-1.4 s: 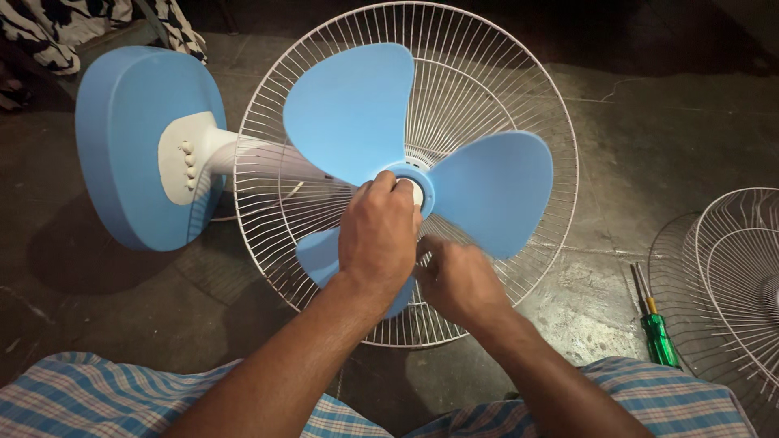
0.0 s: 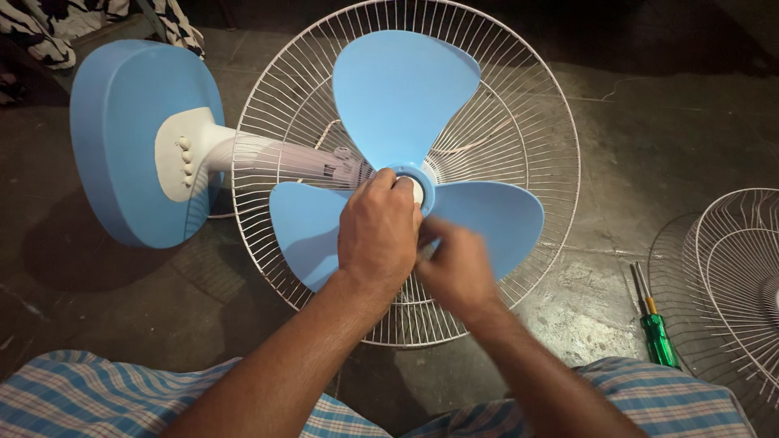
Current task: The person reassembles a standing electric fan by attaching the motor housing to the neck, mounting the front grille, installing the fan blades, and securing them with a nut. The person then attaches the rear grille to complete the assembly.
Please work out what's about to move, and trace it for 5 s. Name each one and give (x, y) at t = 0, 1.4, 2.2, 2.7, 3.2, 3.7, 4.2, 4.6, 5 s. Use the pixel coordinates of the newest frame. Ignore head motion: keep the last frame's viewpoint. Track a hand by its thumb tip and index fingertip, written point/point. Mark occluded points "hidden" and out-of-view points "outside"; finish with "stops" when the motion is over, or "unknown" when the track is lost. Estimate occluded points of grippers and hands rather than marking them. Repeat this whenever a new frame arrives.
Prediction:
blue three-blade fan propeller: (407, 187) (406, 188) (408, 187) (407, 187) (409, 190) (400, 186) (391, 186) stops
white plastic blade nut: (409, 191) (410, 191) (411, 190) (411, 191) (412, 192) (401, 194) stops
left hand: (418, 208)/(407, 198) (419, 209)/(406, 198) (419, 210)/(407, 197) (419, 210)/(409, 200) (417, 206)/(408, 200) (364, 223)/(340, 163) (389, 235)/(386, 210) (399, 215)/(389, 187) (388, 205)/(387, 179)
right hand: (415, 252)/(409, 236) (486, 193)/(490, 164) (416, 271)/(416, 257) (499, 207)/(489, 191) (398, 292)/(402, 263) (409, 222)/(375, 190) (411, 213)/(384, 194) (398, 196)/(409, 192) (403, 206)/(410, 213)

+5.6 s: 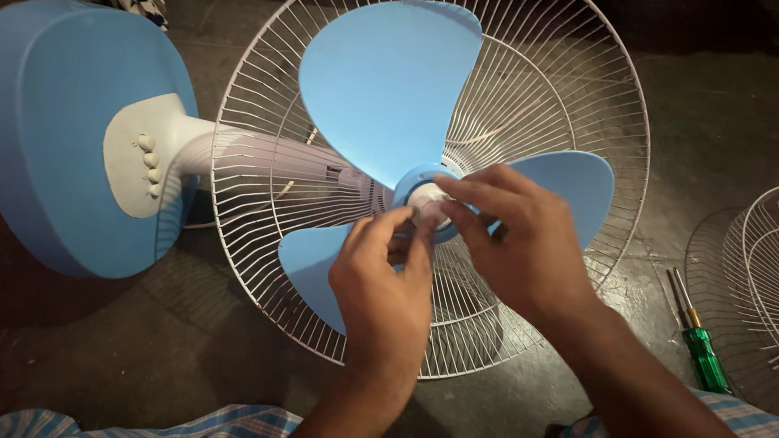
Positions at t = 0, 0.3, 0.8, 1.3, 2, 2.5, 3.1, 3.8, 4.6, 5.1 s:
left hand: (434, 218)/(416, 210) (428, 216)/(420, 194) (424, 217)/(443, 176) (425, 217)/(412, 197) (429, 215)/(407, 189) (422, 213)/(411, 193) (425, 214)/(407, 191) (424, 211)/(437, 174) (419, 223)/(432, 177) (430, 230)/(433, 179)
right hand: (447, 209)/(438, 185) (442, 217)/(445, 199) (430, 235)/(430, 243) (445, 214)/(439, 195) (447, 224)/(452, 215) (444, 221)/(446, 208) (448, 225)/(453, 218) (428, 235)/(442, 228) (437, 226)/(449, 221) (438, 233)/(444, 221)

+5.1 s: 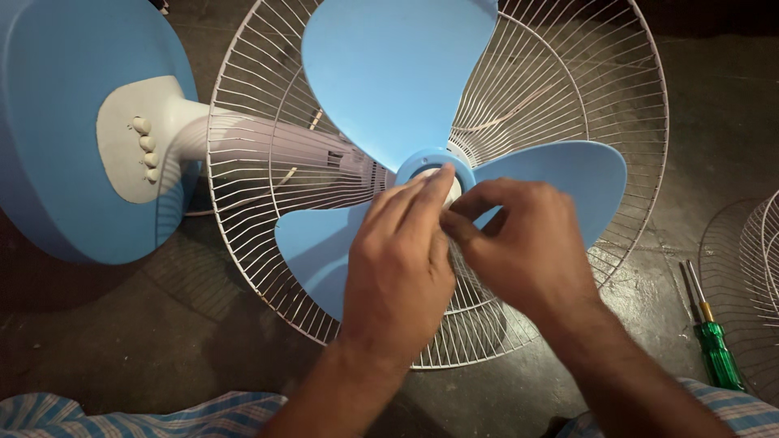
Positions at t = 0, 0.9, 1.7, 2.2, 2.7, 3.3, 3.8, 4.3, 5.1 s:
left hand: (441, 218)/(445, 164) (437, 204)/(437, 169) (435, 197)/(426, 158) (432, 209)/(418, 201) (434, 197)/(418, 176) (442, 230)/(436, 223) (442, 202)/(432, 174) (438, 222)/(442, 226) (452, 236)/(448, 215)
right hand: (448, 222)/(454, 210) (460, 197)/(463, 195) (464, 186)/(466, 175) (444, 194)/(441, 172) (457, 192)/(461, 172) (433, 207)/(409, 184) (451, 198)/(449, 177) (432, 215)/(397, 186) (436, 206)/(411, 182)

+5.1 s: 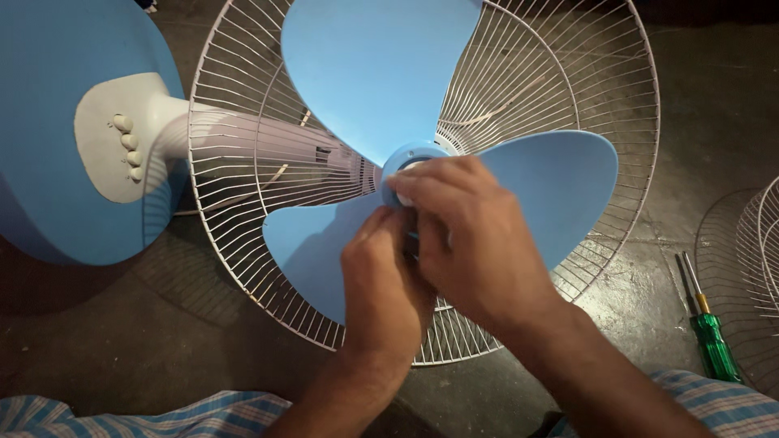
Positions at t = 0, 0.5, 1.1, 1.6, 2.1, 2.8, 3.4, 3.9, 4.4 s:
left hand: (437, 233)/(433, 212) (426, 200)/(418, 169) (416, 204)/(396, 195) (426, 210)/(405, 178) (429, 213)/(390, 197) (430, 225)/(398, 187) (415, 225)/(397, 190) (406, 214)/(400, 187) (418, 209)/(401, 188)
right hand: (420, 203)/(395, 180) (445, 198)/(440, 180) (417, 195)/(404, 166) (425, 195)/(421, 169) (410, 208)/(385, 182) (426, 211)/(417, 166) (420, 210)/(409, 175) (421, 205)/(429, 190) (428, 195)/(425, 175)

